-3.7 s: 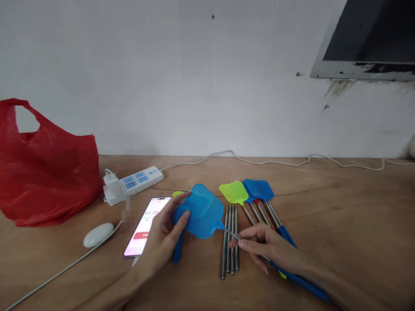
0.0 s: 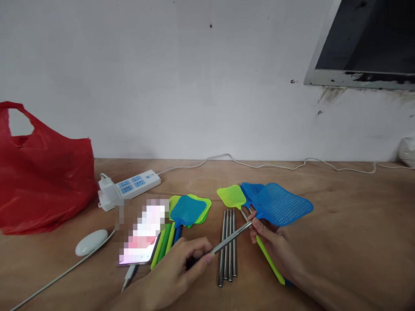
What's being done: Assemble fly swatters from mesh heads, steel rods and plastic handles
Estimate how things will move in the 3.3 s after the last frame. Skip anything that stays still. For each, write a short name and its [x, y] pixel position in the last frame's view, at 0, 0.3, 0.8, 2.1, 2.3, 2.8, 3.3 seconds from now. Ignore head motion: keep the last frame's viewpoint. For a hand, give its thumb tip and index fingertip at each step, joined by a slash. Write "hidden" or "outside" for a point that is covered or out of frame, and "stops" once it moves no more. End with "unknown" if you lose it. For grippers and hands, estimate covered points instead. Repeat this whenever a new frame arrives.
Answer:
blue mesh fly swatter: [244, 228] [243, 227] [246, 218] [246, 213] [245, 212] [243, 212] [238, 228]
left hand: [214, 256]/[205, 271] [215, 254]/[200, 272] [211, 250]/[199, 266] [198, 240]/[195, 242] [197, 238]/[194, 242] [196, 238]/[191, 241] [201, 248]/[197, 256]
right hand: [253, 219]/[252, 216] [254, 216]/[255, 216] [259, 206]/[255, 208] [271, 199]/[280, 218] [269, 199]/[278, 218] [267, 201]/[274, 222] [252, 222]/[259, 247]

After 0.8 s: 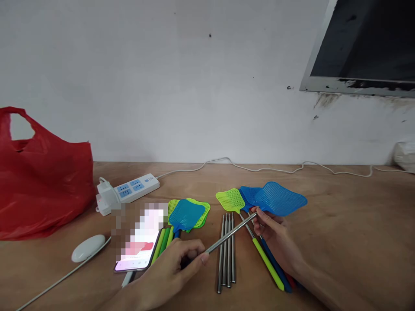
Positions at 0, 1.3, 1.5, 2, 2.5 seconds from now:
blue mesh fly swatter: [245, 221] [245, 217] [244, 216] [242, 215] [237, 232]
left hand: [210, 254]/[198, 271] [197, 244]/[194, 246] [196, 242]/[193, 247] [195, 242]/[190, 245] [200, 253]/[196, 261]
right hand: [258, 209]/[254, 211] [269, 202]/[279, 221] [268, 202]/[277, 221] [265, 204]/[273, 225] [251, 226]/[258, 251]

